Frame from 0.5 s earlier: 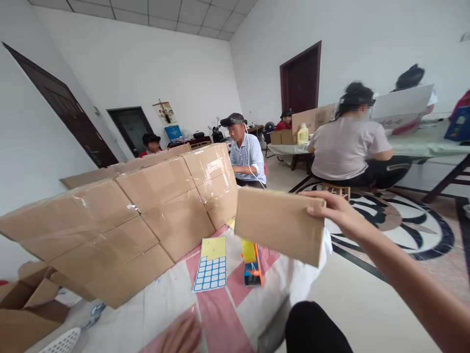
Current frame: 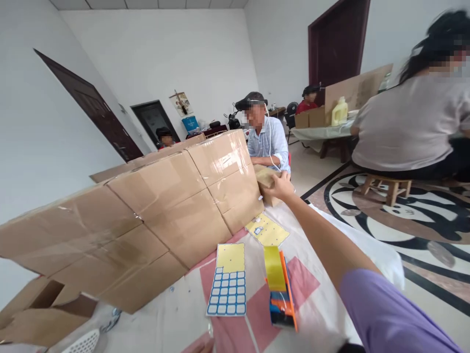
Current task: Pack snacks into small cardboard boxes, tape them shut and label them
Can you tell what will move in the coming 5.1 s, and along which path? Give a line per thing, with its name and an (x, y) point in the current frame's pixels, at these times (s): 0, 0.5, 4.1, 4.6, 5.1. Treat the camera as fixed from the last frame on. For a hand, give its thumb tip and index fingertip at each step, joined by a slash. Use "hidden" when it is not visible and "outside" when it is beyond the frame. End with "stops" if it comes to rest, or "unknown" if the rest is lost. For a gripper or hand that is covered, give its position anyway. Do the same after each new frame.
long cardboard box with open flaps: (40, 316) (40, 316) (40, 316) (40, 316) outside
colorful snack bag: hidden hidden outside outside (69, 325)
right hand: (266, 189)/(273, 176) (281, 195)/(283, 180) outside outside outside

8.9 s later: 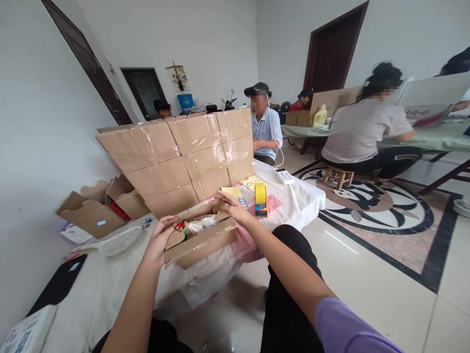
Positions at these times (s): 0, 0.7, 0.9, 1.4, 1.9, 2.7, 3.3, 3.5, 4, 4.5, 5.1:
long cardboard box with open flaps: (200, 237) (201, 236) (203, 234) (207, 235) (205, 228) (209, 223) (211, 225) (209, 229) (206, 231) (208, 231) (198, 232)
strip of used clear tape: hidden hidden hidden hidden hidden (205, 233) (192, 233) (189, 238) (196, 250) (199, 253) (196, 238)
left hand: (180, 224)/(174, 220) (178, 225)/(178, 213) (176, 223)/(178, 215) (194, 228)/(196, 220) (194, 231)/(195, 224) (194, 228)/(191, 232) (199, 236)/(188, 231) (195, 242)/(184, 236) (197, 252)/(188, 256) (195, 250)/(204, 265) (200, 236)/(208, 244)
right hand: (221, 208)/(215, 193) (234, 232)/(218, 205) (219, 219)/(218, 197) (218, 219)/(214, 207) (215, 229)/(210, 225) (208, 240)/(202, 230) (191, 232)/(201, 238) (192, 240)/(202, 245) (198, 248)/(207, 249) (197, 251)/(208, 252) (203, 237)/(205, 233)

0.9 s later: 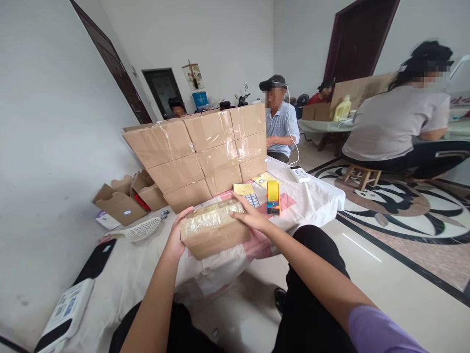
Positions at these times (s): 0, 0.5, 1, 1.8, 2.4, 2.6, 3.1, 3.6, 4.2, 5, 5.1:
long cardboard box with open flaps: (215, 228) (219, 230) (217, 223) (224, 218) (225, 220) (224, 223) (223, 225) (225, 224) (218, 224) (222, 228) (227, 222)
strip of used clear tape: hidden hidden hidden (218, 227) (206, 227) (202, 231) (209, 242) (212, 246) (209, 231) (207, 237) (205, 238)
left hand: (191, 217)/(192, 209) (207, 222)/(209, 214) (207, 225)/(208, 219) (207, 222)/(205, 226) (211, 230)/(202, 224) (209, 235)/(198, 229) (210, 245)/(202, 248) (208, 243)/(216, 258) (212, 229)/(220, 238) (211, 239)/(210, 255) (206, 240)/(208, 257)
right hand: (231, 214)/(230, 193) (230, 215)/(227, 203) (227, 224)/(222, 220) (221, 234)/(215, 224) (204, 226)/(214, 232) (205, 233)/(215, 238) (211, 241)/(219, 243) (211, 244)/(220, 245) (215, 231)/(217, 227) (216, 210)/(224, 214) (216, 204)/(226, 210)

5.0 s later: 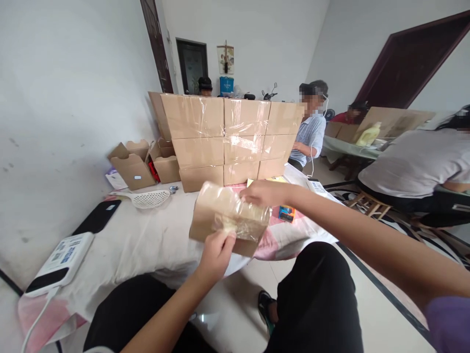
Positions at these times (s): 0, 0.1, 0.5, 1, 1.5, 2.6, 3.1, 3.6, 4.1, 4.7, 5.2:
long cardboard box with open flaps: (230, 220) (237, 215) (238, 225) (241, 223) (234, 200) stops
strip of used clear tape: (229, 227) (226, 227) (216, 232) (203, 242) (140, 220) (192, 232) (152, 193) (105, 209) (119, 202) (113, 196) (119, 186)
left hand: (233, 229)/(229, 245) (229, 230)/(226, 247) (216, 231)/(223, 231) (195, 235)/(200, 232) (145, 226)/(145, 231) (185, 228)/(189, 226) (143, 202)/(147, 201) (130, 201)/(142, 194) (140, 203)/(153, 199) (132, 199)/(140, 195) (122, 204)/(120, 206)
right hand: (244, 201)/(251, 208) (246, 195)/(254, 204) (241, 200)/(242, 207) (243, 204)/(240, 208) (235, 197)/(228, 193) (188, 230)/(186, 224) (149, 192)/(154, 195) (113, 209)/(108, 208) (125, 204)/(119, 204) (122, 199)/(115, 199) (119, 190)/(120, 186)

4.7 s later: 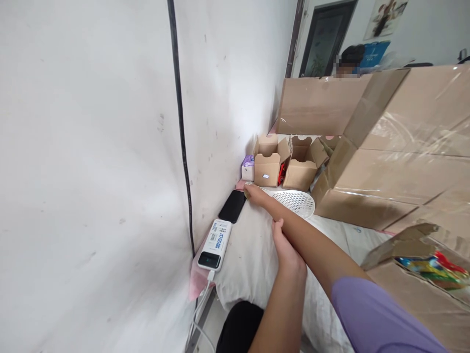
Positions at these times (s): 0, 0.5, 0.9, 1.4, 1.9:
strip of used clear tape: (245, 190) (261, 190) (327, 257) hidden hidden
left hand: (281, 219)/(284, 213) (274, 222)/(267, 220) (326, 254)/(324, 254) outside unknown
right hand: (250, 196)/(246, 195) (260, 194)/(262, 190) (329, 276)/(328, 245) unknown

